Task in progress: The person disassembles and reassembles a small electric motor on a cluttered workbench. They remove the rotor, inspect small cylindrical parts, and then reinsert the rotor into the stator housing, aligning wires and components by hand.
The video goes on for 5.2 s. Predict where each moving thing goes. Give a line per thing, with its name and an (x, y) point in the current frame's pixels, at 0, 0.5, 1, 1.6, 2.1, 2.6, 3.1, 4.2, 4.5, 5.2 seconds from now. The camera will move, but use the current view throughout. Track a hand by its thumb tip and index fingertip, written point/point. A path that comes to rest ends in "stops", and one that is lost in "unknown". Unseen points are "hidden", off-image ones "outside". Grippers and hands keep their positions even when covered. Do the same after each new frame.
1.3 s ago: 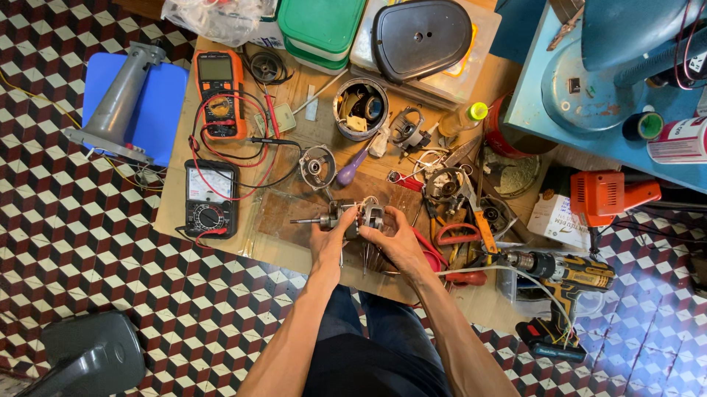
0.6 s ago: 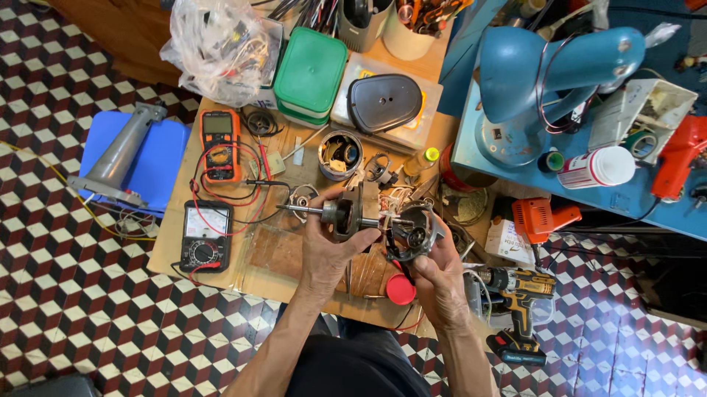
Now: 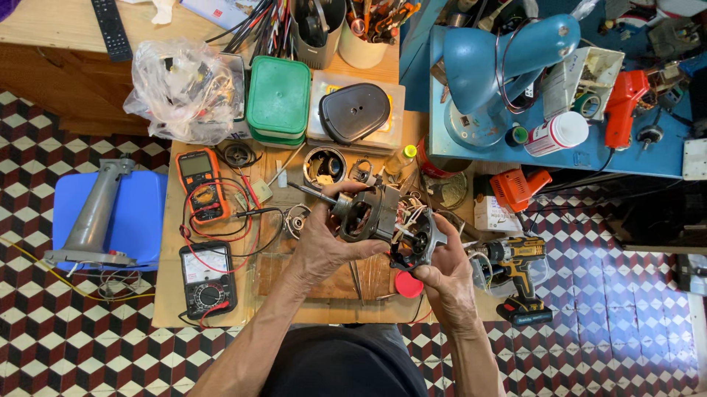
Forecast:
small electric motor with shaft and wires: (373, 214) (363, 209) (357, 220) (355, 228) (363, 230) (367, 237) (369, 234) (375, 231) (370, 228) (370, 227)
grey metal motor end cap: (418, 239) (408, 231) (371, 226) (360, 242) (362, 247) (366, 255) (369, 249) (375, 247) (370, 243) (371, 241)
left hand: (385, 251)/(365, 190) (374, 241)/(354, 188) (336, 199)/(355, 202) (331, 196)/(366, 217) (346, 198)/(361, 219) (356, 205)/(378, 226) (359, 198)/(384, 222) (366, 201)/(379, 216) (361, 197)/(370, 211) (363, 195)/(376, 212)
right hand: (416, 269)/(429, 215) (393, 256)/(425, 214) (372, 242)/(406, 215) (397, 232)/(387, 224) (412, 213)/(408, 207) (417, 211)/(410, 206) (407, 219)/(398, 216) (406, 216)/(401, 214) (405, 218)/(397, 222) (404, 216)/(396, 216)

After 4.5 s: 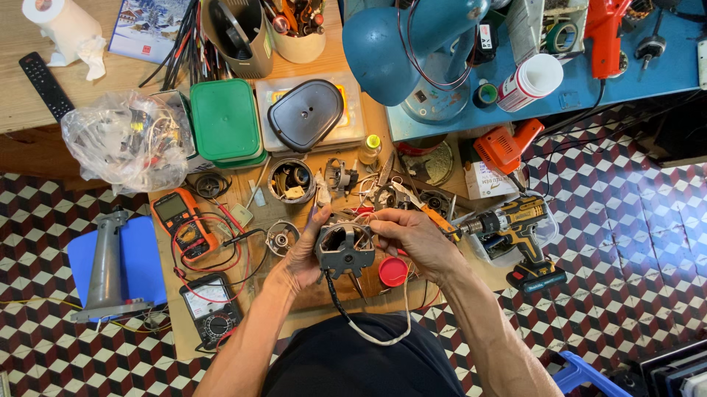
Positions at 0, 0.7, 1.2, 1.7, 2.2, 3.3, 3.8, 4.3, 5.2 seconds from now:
grey metal motor end cap: (346, 253) (345, 252) (345, 250) (343, 254) (348, 255) (350, 260) (350, 263) stops
left hand: (326, 208)/(342, 218) (324, 208)/(348, 218) (324, 208)/(346, 215) (325, 208)/(344, 213) (328, 211)/(343, 216) (321, 219)/(344, 214) (321, 218)/(343, 210) (327, 225)/(350, 222) (328, 222)/(337, 221)
right hand: (373, 223)/(366, 228) (373, 220)/(366, 221) (377, 227)/(369, 219) (370, 255)/(367, 236) (373, 252)/(369, 246) (383, 234)/(377, 229) (384, 235)/(375, 232) (386, 224)/(380, 220) (384, 225)/(380, 215)

